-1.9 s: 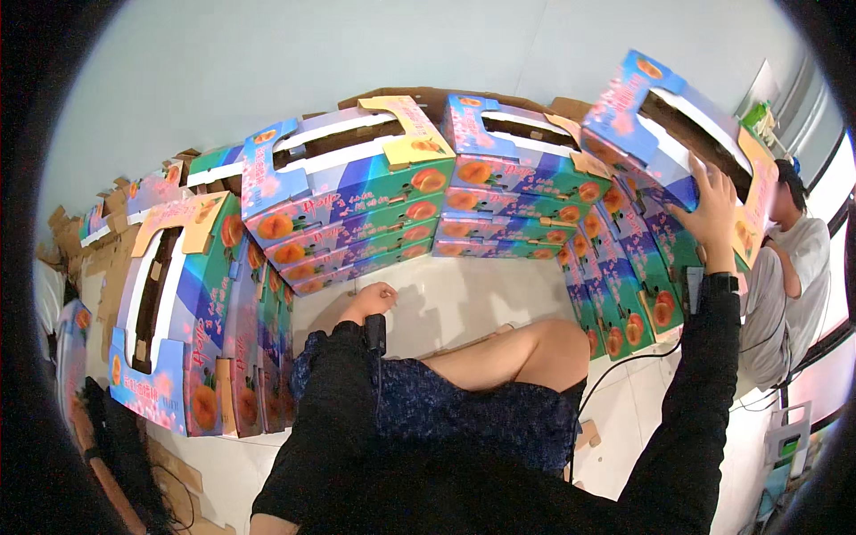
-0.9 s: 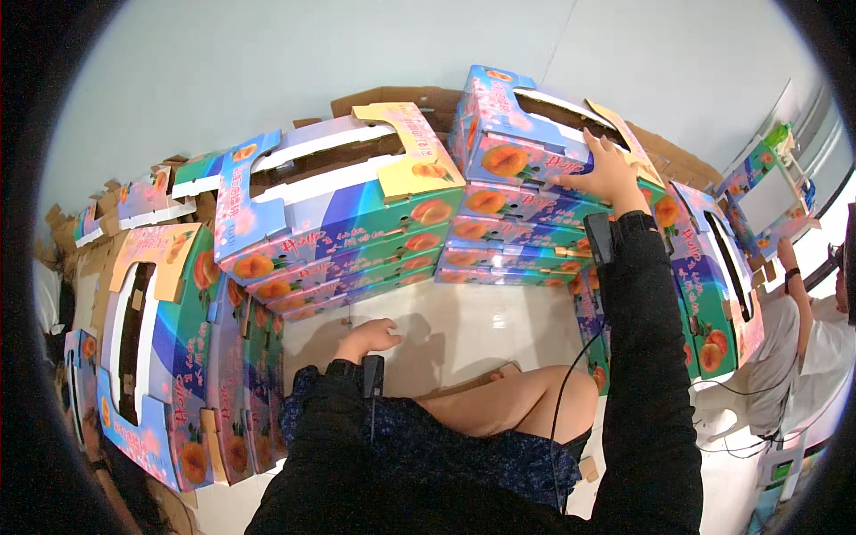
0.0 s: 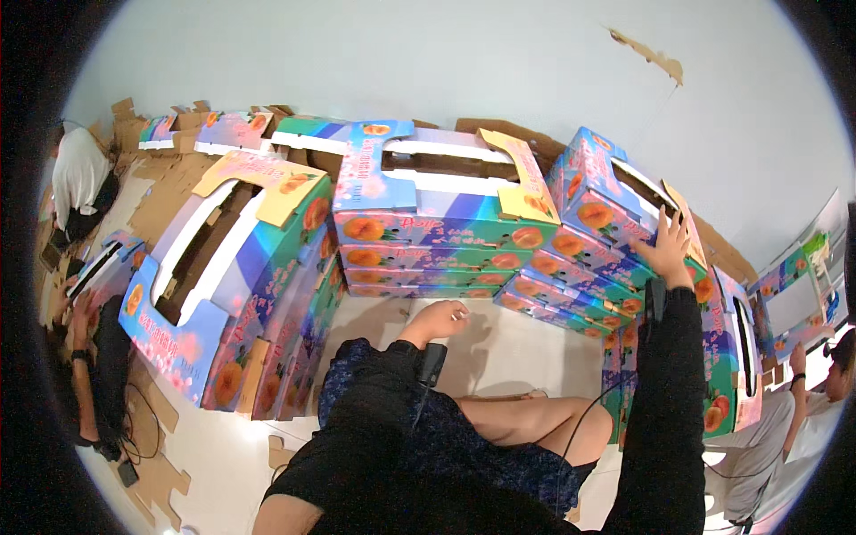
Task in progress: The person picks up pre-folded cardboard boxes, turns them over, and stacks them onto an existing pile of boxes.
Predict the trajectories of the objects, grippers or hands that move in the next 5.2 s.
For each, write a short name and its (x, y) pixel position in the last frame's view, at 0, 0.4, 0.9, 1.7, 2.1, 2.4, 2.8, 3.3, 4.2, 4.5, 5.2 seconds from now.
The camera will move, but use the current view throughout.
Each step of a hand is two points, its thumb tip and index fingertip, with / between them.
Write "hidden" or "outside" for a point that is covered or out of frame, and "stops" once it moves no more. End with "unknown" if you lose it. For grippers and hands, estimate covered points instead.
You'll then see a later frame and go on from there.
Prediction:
peach-print cardboard box: (225, 267) (225, 267) (217, 263) (214, 184) (418, 119) (445, 157) (447, 164) (448, 154) stops
left hand: (467, 323)/(465, 314) (468, 338)/(467, 311) (260, 269)/(215, 230) (248, 314)/(194, 239) (398, 234)/(425, 151) (433, 213)/(451, 147) (464, 199)/(453, 140) (468, 178)/(449, 119) (482, 317)/(483, 282) (465, 368)/(472, 351) (484, 375)/(478, 371)
right hand: (628, 244)/(662, 206) (529, 388)/(548, 356) (511, 394)/(516, 376) (510, 402)/(514, 381) (504, 398)/(506, 381) (497, 397)/(499, 380) (498, 400)/(500, 382) (499, 401)/(500, 386) (497, 395)/(498, 379) (501, 394)/(503, 379) (525, 381)/(520, 368)

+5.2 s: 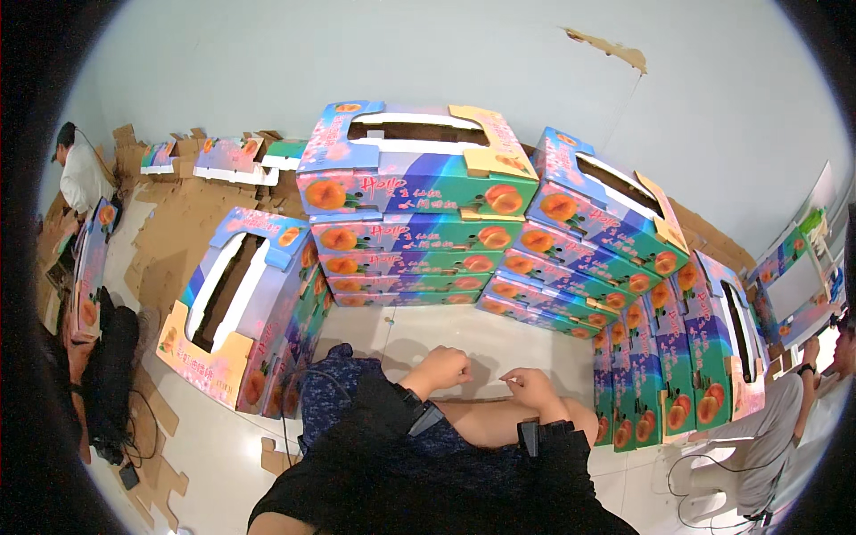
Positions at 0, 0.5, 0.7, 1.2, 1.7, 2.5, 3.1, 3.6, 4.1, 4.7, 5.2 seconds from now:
peach-print cardboard box: (415, 160) (415, 160) (415, 160) (409, 154) (407, 126) (780, 237) (740, 317) stops
peach-print cardboard box: (91, 267) (91, 267) (91, 267) (91, 267) (91, 267) (91, 267) (91, 267) (91, 267) (91, 267) (237, 310) (226, 303)
left hand: (466, 377)/(461, 374) (489, 364)/(472, 367) (483, 355)/(465, 361) (479, 349)/(462, 355) (479, 348)/(462, 353) (469, 370)/(450, 370) (467, 372)/(448, 374) (481, 374)/(463, 372) unknown
right hand: (510, 384)/(504, 371) (515, 332)/(522, 333) (490, 248)/(504, 222) (474, 200)/(474, 139) (472, 171)/(461, 106) (775, 337)/(814, 301) (749, 350)/(772, 337) (760, 287)/(777, 271) (275, 368)/(238, 291) (279, 339)/(215, 303) (271, 305)/(227, 272)

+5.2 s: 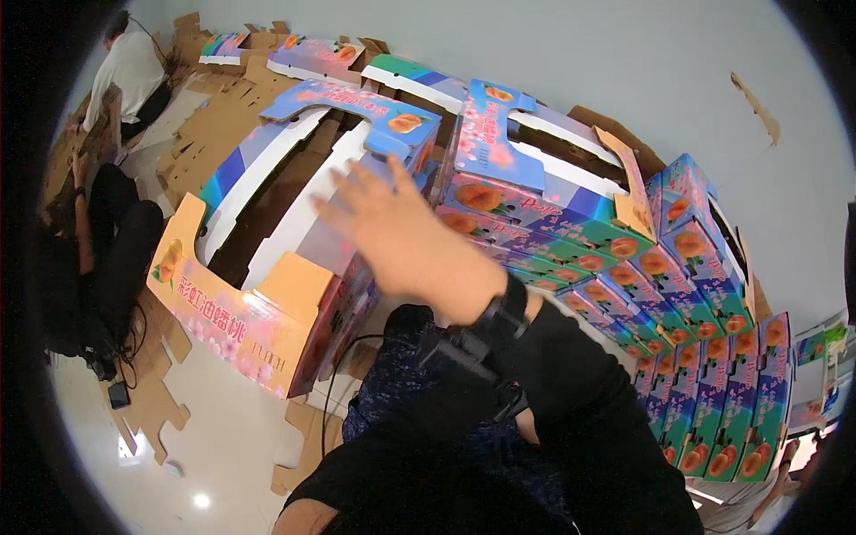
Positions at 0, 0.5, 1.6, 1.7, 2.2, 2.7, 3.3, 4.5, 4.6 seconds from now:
peach-print cardboard box: (294, 227) (304, 214) (312, 267) (362, 252) (628, 342) (542, 393) (571, 388) (739, 248) (739, 248)
right hand: (378, 256)/(327, 199) (228, 384)/(231, 255) (388, 522)/(372, 468) (430, 524)/(420, 479) (596, 477)/(599, 462) (614, 471)/(613, 453) (548, 490)/(592, 431) (722, 270)/(771, 236) (723, 272)/(769, 236)

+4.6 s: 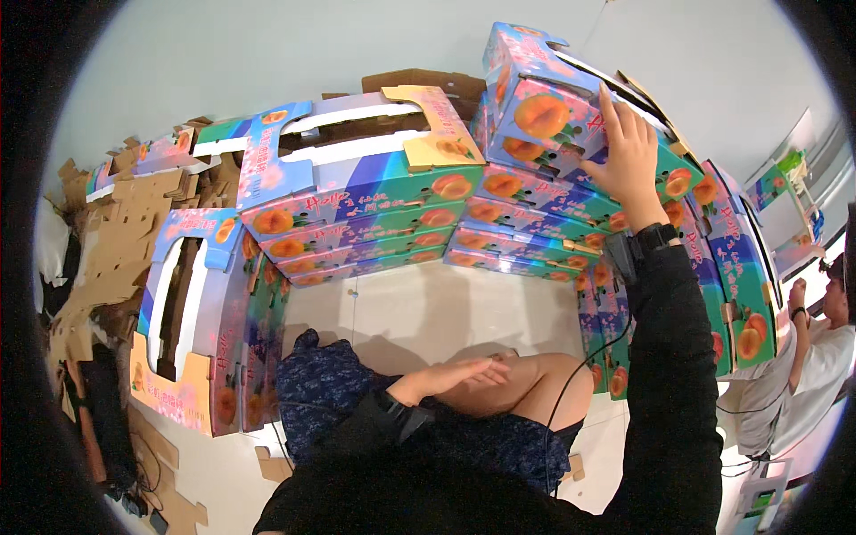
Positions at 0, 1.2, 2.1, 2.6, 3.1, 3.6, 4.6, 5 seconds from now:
peach-print cardboard box: (194, 314) (189, 317) (174, 305) (319, 327) (346, 313) (307, 172) (321, 163) (319, 134)
left hand: (489, 358)/(508, 371) (220, 284)/(187, 273) (229, 403)/(185, 374) (298, 418)/(341, 413) (277, 389)/(312, 376) (182, 431)/(121, 416) (169, 266)/(168, 249) (162, 197)/(175, 192)
right hand: (585, 153)/(613, 83) (507, 351)/(506, 327) (509, 308)/(510, 295) (483, 408)/(452, 283) (488, 441)/(505, 310) (396, 252)/(421, 201) (497, 185)/(491, 190) (448, 120)/(476, 115)

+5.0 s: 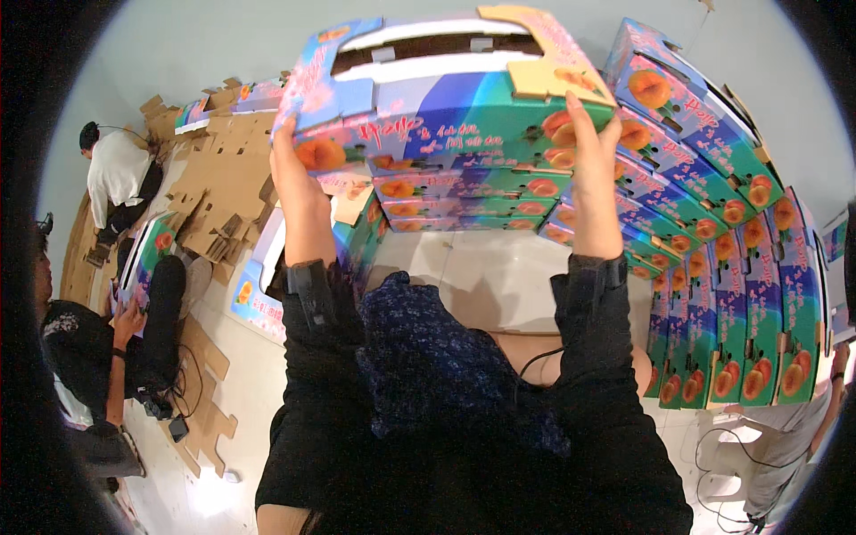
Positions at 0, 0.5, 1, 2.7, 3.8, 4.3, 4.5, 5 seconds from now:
peach-print cardboard box: (444, 91) (473, 84) (480, 91) stops
left hand: (286, 120)/(297, 120) (346, 92)/(352, 101) (349, 174)/(328, 157) (328, 312)/(306, 268) stops
right hand: (571, 97)/(592, 99) (551, 121)/(606, 102) (507, 263)/(518, 215) (549, 343)/(553, 325) stops

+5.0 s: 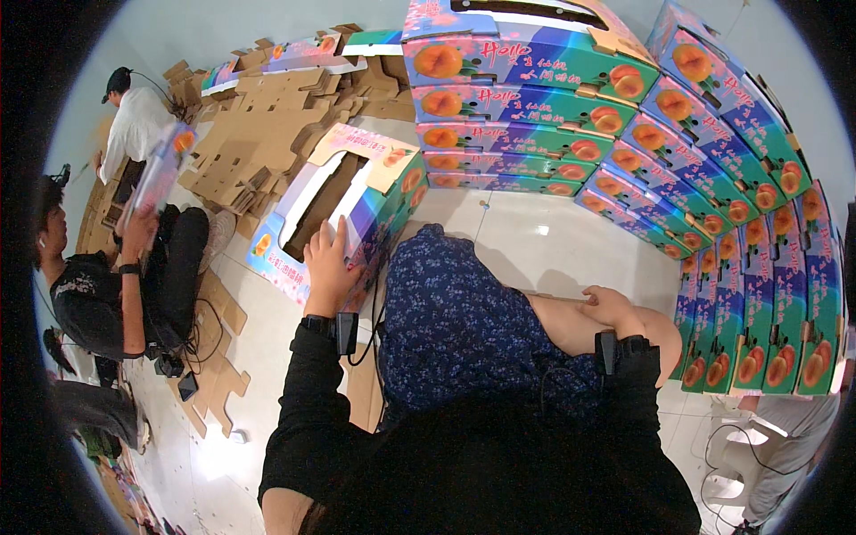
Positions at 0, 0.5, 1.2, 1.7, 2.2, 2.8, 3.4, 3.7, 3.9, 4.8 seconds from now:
left hand: (359, 266)/(342, 217) (374, 262)/(342, 213) (415, 187)/(380, 148) (417, 215)/(383, 154) (419, 226)/(384, 159) (420, 223)/(385, 159) (418, 199)/(383, 155) (398, 240)/(373, 191) (363, 229)/(335, 190) (342, 224)/(326, 231)

